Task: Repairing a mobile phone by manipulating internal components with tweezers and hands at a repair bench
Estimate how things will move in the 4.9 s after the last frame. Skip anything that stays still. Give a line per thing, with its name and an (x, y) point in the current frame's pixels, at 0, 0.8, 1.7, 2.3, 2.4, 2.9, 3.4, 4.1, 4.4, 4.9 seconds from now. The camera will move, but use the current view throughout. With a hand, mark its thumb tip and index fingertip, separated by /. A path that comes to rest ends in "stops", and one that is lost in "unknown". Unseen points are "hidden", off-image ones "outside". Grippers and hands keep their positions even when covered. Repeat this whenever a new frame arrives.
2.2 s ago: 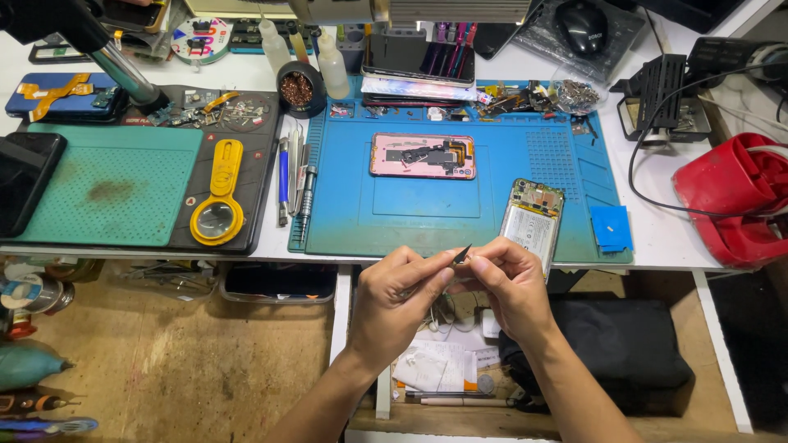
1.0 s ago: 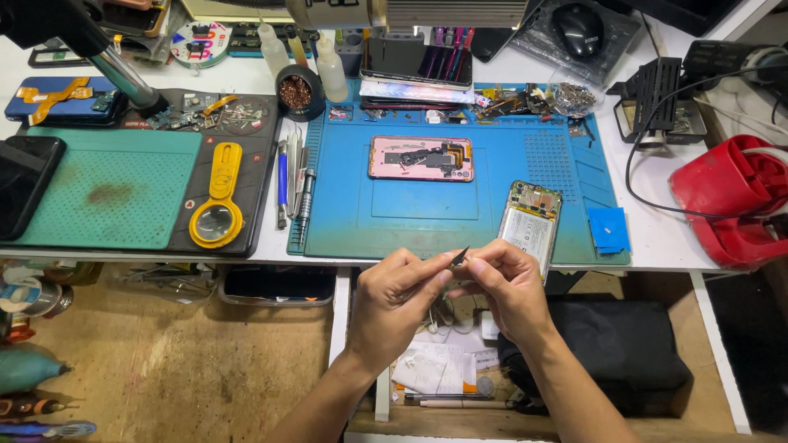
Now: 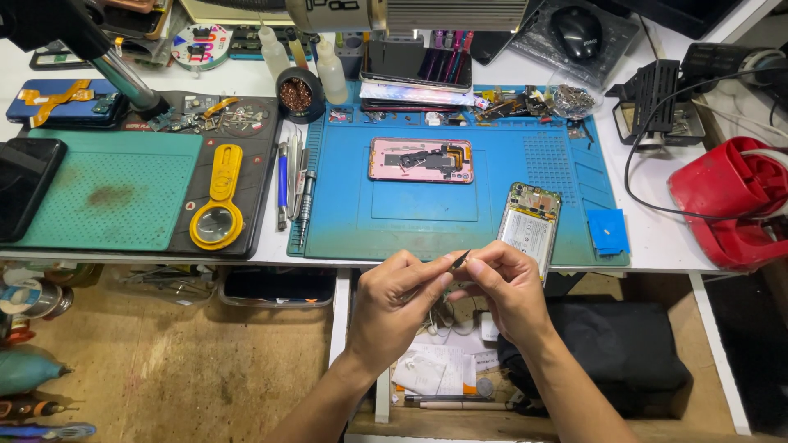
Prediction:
gold-handled craft knife: (452, 266) (452, 265) (451, 265) (421, 255) (423, 260) (427, 267) (428, 271) (428, 272) (428, 272) (418, 268)
thin small flex cable: (464, 265) (463, 262) (460, 259) (447, 273) (447, 270) (446, 275) (446, 277) (446, 278) (447, 278) (441, 272)
left hand: (446, 278)/(452, 256) (445, 278)/(454, 254) (445, 279)/(454, 255) (437, 269)/(437, 246) (442, 271)/(442, 247) (444, 280)/(453, 269) (445, 283)/(451, 276) (443, 282)/(448, 278) (440, 283)/(445, 279) (432, 277)/(439, 274)
right hand: (473, 264)/(472, 272) (472, 261)/(469, 271) (469, 260)/(459, 263) (460, 261)/(454, 270) (459, 262)/(454, 273) (455, 271)/(452, 287) (454, 277)/(452, 293) (450, 278)/(450, 293) (450, 279)/(449, 292) (449, 273)/(440, 286)

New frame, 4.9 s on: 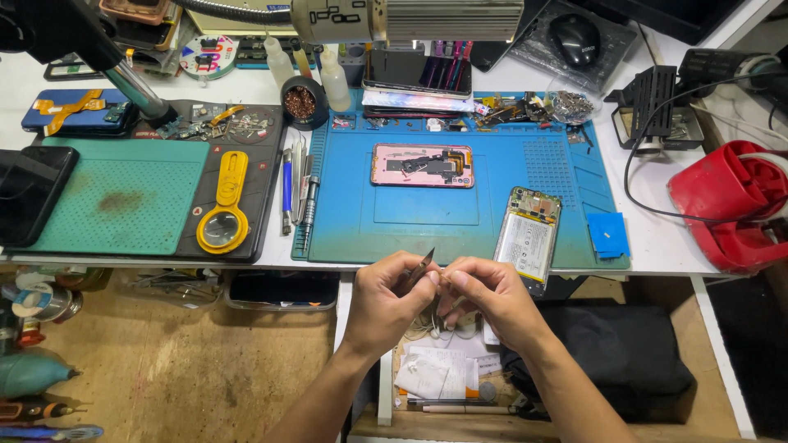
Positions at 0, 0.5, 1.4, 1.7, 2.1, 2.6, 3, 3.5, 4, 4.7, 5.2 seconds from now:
gold-handled craft knife: (419, 269) (412, 265) (415, 268) (403, 266) (414, 284) (417, 288) (414, 279) (399, 265) (391, 254) (459, 301) (451, 295)
thin small flex cable: (442, 273) (445, 267) (445, 269) (442, 271) (445, 261) (446, 264) (443, 265) (439, 271) hidden hidden (492, 299)
tiny yellow backing strip: hidden hidden hidden hidden hidden hidden hidden hidden (474, 236) (661, 248) (658, 249)
left hand: (433, 278)/(440, 276) (429, 275)/(433, 273) (435, 277)/(435, 274) (424, 269)/(425, 269) (439, 272)/(436, 278) (441, 276)/(437, 276) (434, 270)/(430, 278) (420, 265)/(420, 267) (422, 263)/(421, 265) (486, 310)/(484, 316) (479, 304)/(478, 310)
right hand: (450, 274)/(441, 288) (454, 269)/(450, 281) (450, 271)/(446, 279) (458, 266)/(463, 262) (442, 280)/(435, 274) (446, 275)/(441, 280) (448, 273)/(447, 282) (453, 268)/(444, 274) (477, 251)/(469, 258) (637, 228)/(632, 233) (637, 229)/(628, 239)

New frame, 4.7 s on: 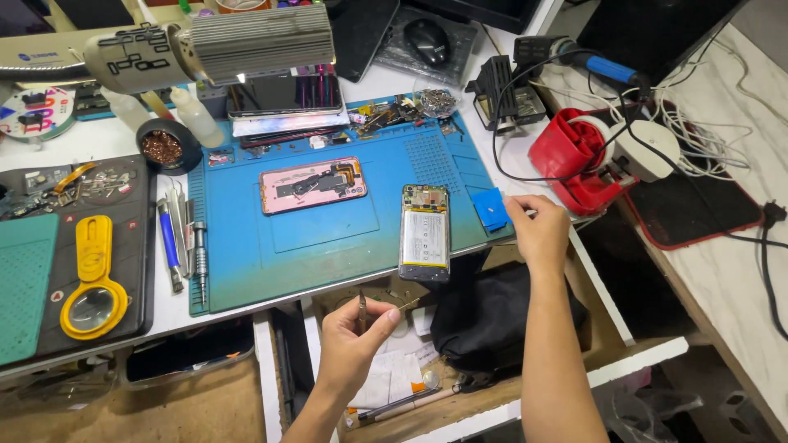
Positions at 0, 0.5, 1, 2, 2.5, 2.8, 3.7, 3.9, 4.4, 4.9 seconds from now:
gold-handled craft knife: (362, 314) (354, 309) (317, 293) (260, 257) (260, 254) (232, 251) (224, 274) stops
thin small flex cable: hidden (399, 300) (365, 278) (367, 269) (364, 266) (360, 273) (365, 279) (363, 279) (363, 279) (357, 283)
left hand: (396, 312)/(396, 318) (387, 309)/(389, 314) (352, 289)/(351, 284) (256, 276)/(253, 241) (252, 273)/(259, 254) (237, 272)/(242, 248) (315, 278)/(321, 271) (349, 296)/(353, 284) (354, 301)/(353, 290) (345, 294)/(348, 293)
right hand: (508, 201)/(507, 205) (507, 202)/(504, 211) (372, 270)/(358, 263) (379, 263)/(378, 270) (376, 266)/(374, 270) (369, 270)/(365, 275) (372, 276)/(371, 282) (372, 278)/(370, 283) (373, 274)/(371, 279) (367, 280)/(362, 283)

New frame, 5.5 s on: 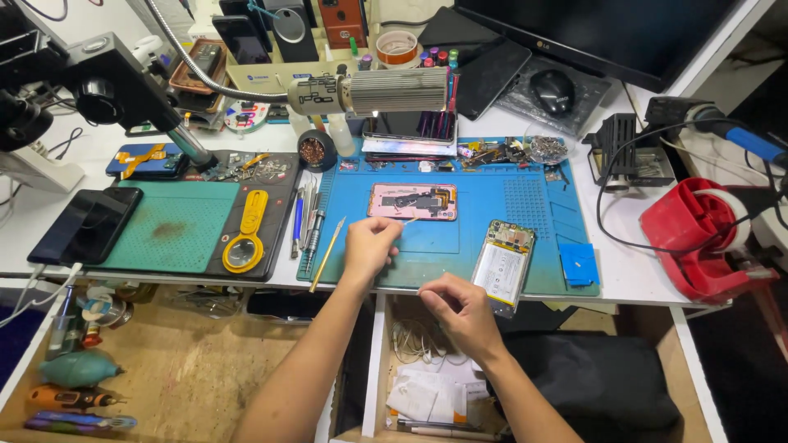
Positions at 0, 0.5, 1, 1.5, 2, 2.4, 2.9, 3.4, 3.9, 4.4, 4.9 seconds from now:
opened phone with exposed battery: (502, 266) (502, 266) (502, 266) (507, 263) (511, 266) (512, 263) (492, 283) (473, 251) (466, 265) (464, 268) (462, 270)
phone motherboard: (510, 236) (510, 236) (510, 236) (513, 237) (517, 240) (517, 236) (506, 245) (491, 213) (476, 230) (481, 236) (479, 237)
left hand: (401, 228)/(401, 229) (406, 218)/(404, 223) (496, 265)/(474, 214) (526, 300)/(514, 217) (526, 299)/(499, 218) (529, 292)/(495, 212) (496, 321)/(445, 232) (438, 312)/(398, 267) (433, 230)/(445, 205) (463, 222)/(489, 208) (465, 220)/(486, 222)
right hand: (421, 293)/(415, 296) (424, 292)/(419, 297) (555, 269)/(529, 258) (622, 273)/(644, 260) (581, 269)/(592, 258) (542, 261)/(581, 242) (494, 283)/(467, 258) (478, 250)/(444, 226) (465, 263)/(442, 240) (459, 266)/(447, 244) (453, 271)/(443, 244)

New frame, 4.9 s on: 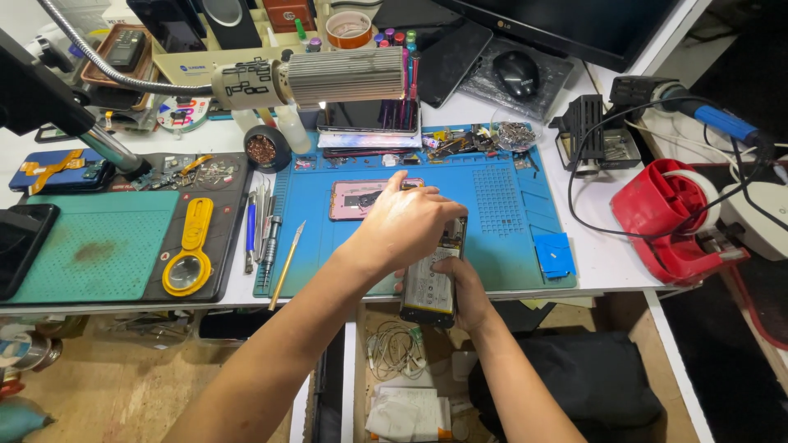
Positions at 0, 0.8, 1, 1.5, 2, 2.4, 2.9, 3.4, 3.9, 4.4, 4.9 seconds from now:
left hand: (435, 218)/(457, 218) (448, 216)/(460, 217) (449, 217)/(459, 219) (456, 209)/(459, 219) (455, 212)/(461, 228) (437, 196)/(467, 200) (405, 213)/(410, 207) (412, 229)/(414, 223) (414, 228)/(413, 224) (418, 232)/(418, 226) (420, 232)/(421, 229)
right hand: (425, 273)/(413, 243) (424, 265)/(416, 245) (425, 265)/(417, 247) (450, 249)/(414, 245) (467, 234)/(409, 239) (464, 237)/(410, 235) (475, 232)/(408, 242) stops

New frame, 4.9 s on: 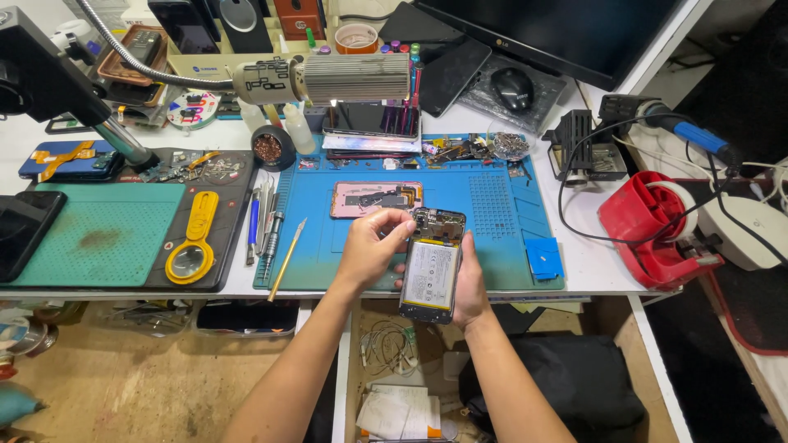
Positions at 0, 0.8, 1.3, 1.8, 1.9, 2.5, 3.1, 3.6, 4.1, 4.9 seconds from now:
opened phone with exposed battery: (432, 266) (433, 267) (436, 266) (436, 267) (435, 267) (433, 268) (433, 268) (434, 268) (438, 263) (421, 281)
phone motherboard: (438, 225) (435, 207) (349, 176) (332, 187) (333, 182) (341, 185) stops
left hand: (417, 228)/(417, 225) (409, 207)/(410, 207) (328, 178)/(329, 181) (312, 188)/(311, 194) (314, 186)/(311, 193) (323, 190)/(318, 194) (323, 192)/(319, 197) (317, 183)/(319, 189) (379, 290)/(392, 272) (386, 295)/(387, 272)
right hand: (467, 228)/(411, 235) (475, 231)/(407, 236) (480, 234)/(417, 232) (479, 235)/(414, 234) (479, 235)/(413, 235) (475, 233)/(414, 232) (475, 233)/(413, 234) (477, 234)/(414, 234) (490, 236)/(419, 229) (470, 248)/(394, 249)

